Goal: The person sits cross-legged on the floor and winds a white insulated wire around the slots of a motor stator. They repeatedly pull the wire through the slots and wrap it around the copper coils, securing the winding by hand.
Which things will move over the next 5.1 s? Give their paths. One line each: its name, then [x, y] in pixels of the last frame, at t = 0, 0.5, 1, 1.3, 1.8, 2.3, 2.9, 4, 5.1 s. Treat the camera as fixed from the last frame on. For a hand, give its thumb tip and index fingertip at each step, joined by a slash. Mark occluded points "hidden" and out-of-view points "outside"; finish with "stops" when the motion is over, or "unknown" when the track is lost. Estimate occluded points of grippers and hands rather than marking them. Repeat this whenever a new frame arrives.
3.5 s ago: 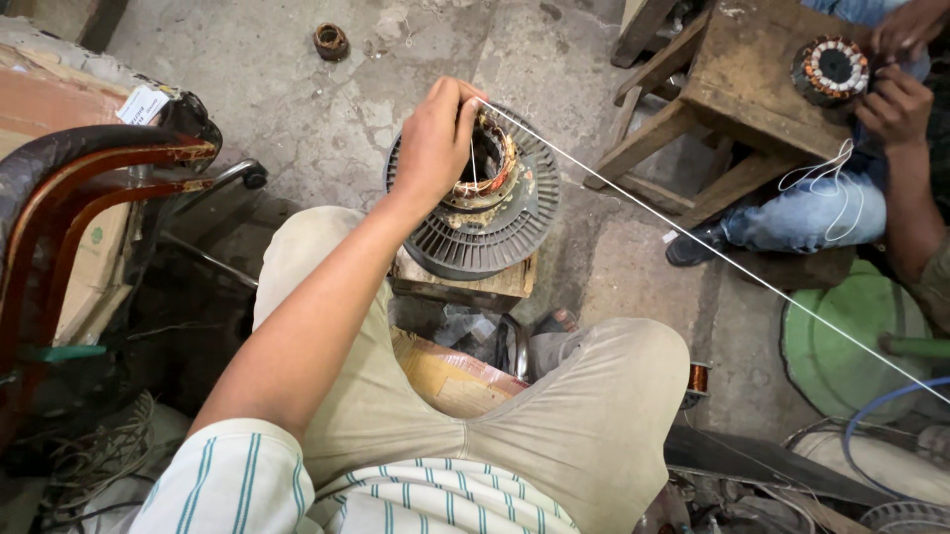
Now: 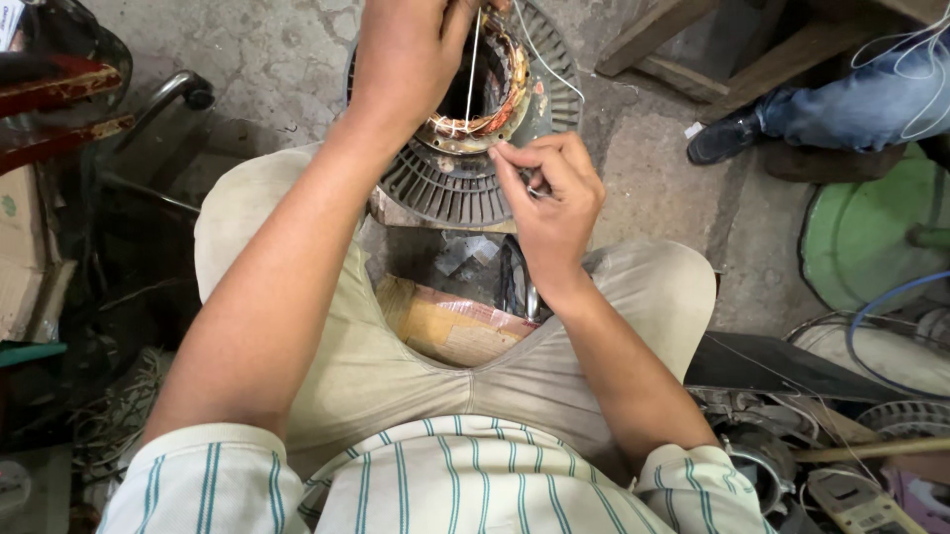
white binding wire: [531, 44] [538, 32] [538, 19] [528, 17] [497, 0] [492, 156] [522, 67] [495, 170] [529, 180]
right hand: [492, 153]/[499, 144] [501, 166]/[509, 136] [486, 155]/[511, 72] [487, 158]/[476, 100] [500, 79]/[493, 78] [475, 332]/[473, 328] [498, 179]/[511, 182] [508, 289]/[519, 284] [609, 205]/[574, 200]

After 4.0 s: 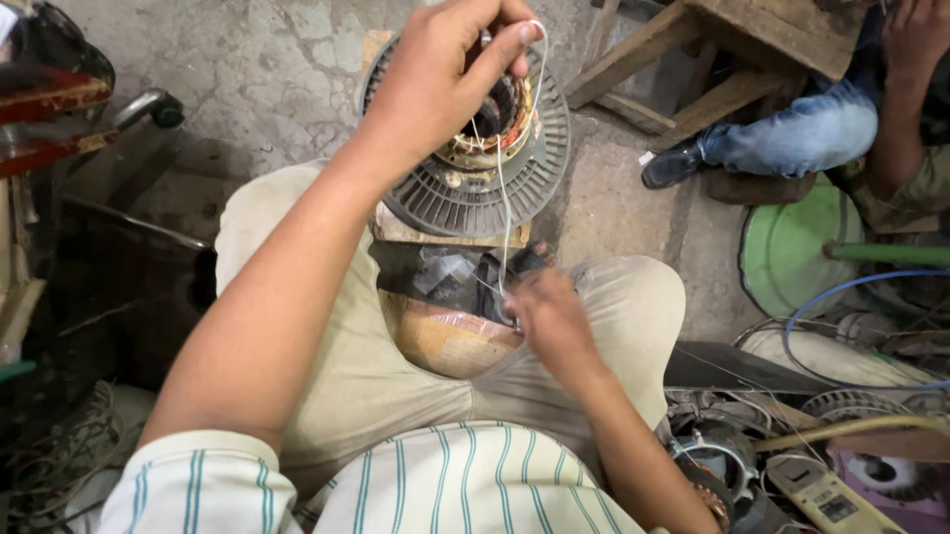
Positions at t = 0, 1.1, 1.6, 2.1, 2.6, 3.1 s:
white binding wire: [502, 185] [537, 194] [511, 194] [505, 187] [554, 182] [502, 157]
left hand: [526, 25]/[528, 28] [538, 127]/[539, 114] [511, 139]/[534, 124] [497, 170]/[521, 107] [497, 165]/[507, 126] [491, 156]/[502, 116]
right hand: [506, 299]/[517, 294] [609, 217]/[575, 213] [519, 236]/[514, 261] [513, 230]/[507, 254] [622, 222]/[596, 207] [518, 184]/[504, 211]

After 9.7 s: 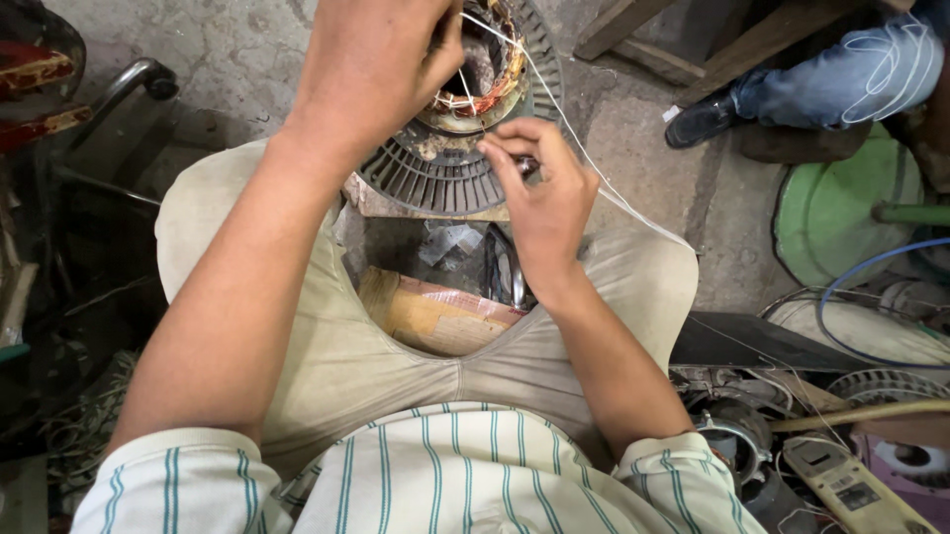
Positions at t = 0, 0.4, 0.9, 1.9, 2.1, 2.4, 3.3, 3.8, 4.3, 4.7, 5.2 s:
white binding wire: [561, 116] [558, 112] [538, 84] [461, 76] [460, 71] [497, 120] [536, 101] [475, 148] [483, 182] [488, 160] [492, 153]
left hand: [443, 29]/[443, 12] [443, 27]/[433, 9] [446, 34]/[435, 9] [443, 17]/outside [442, 12]/outside [446, 3]/outside [490, 24]/[481, 21] [501, 33]/[493, 32] [510, 40]/[504, 35] [515, 50]/[515, 40] [524, 67]/[517, 46]
right hand: [485, 145]/[499, 126] [485, 145]/[483, 123] [493, 139]/[503, 117] [495, 54]/[497, 46] [490, 64]/[500, 45] [498, 22]/[501, 40] [460, 148]/[475, 153] [506, 251]/[523, 238] [489, 260]/[497, 275] [500, 199]/[521, 172] [536, 76]/[538, 78]

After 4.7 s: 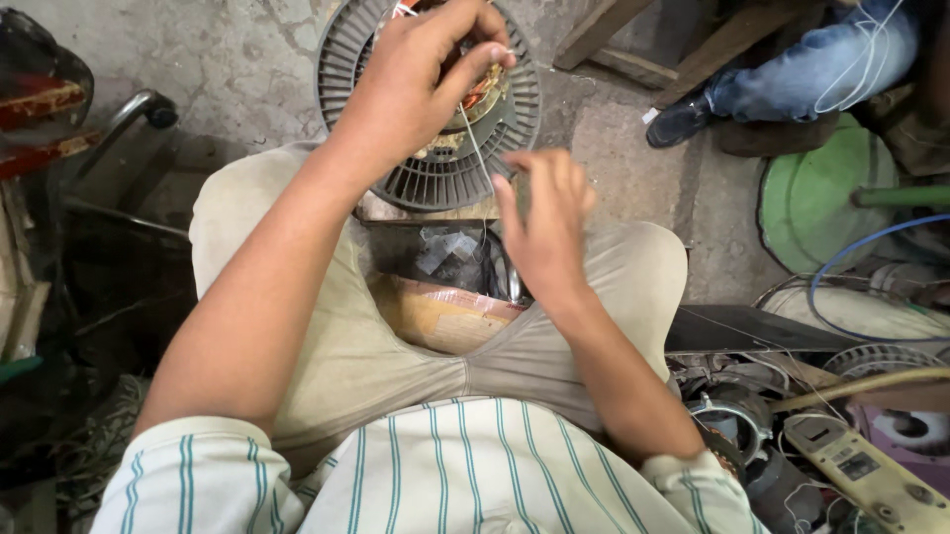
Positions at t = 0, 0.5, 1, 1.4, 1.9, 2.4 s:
white binding wire: [478, 148] [482, 146] [494, 140] [511, 144] [477, 122] [504, 109]
left hand: [496, 49]/[494, 40] [504, 63]/[497, 46] [511, 88]/[504, 70] [494, 70]/[499, 61] [472, 133]/[474, 86] [471, 135]/[469, 99]
right hand: [492, 190]/[510, 164] [517, 76]/[520, 77] [504, 170]/[501, 190] [607, 156]/[573, 171] [486, 143]/[487, 168] [546, 113]/[548, 141]

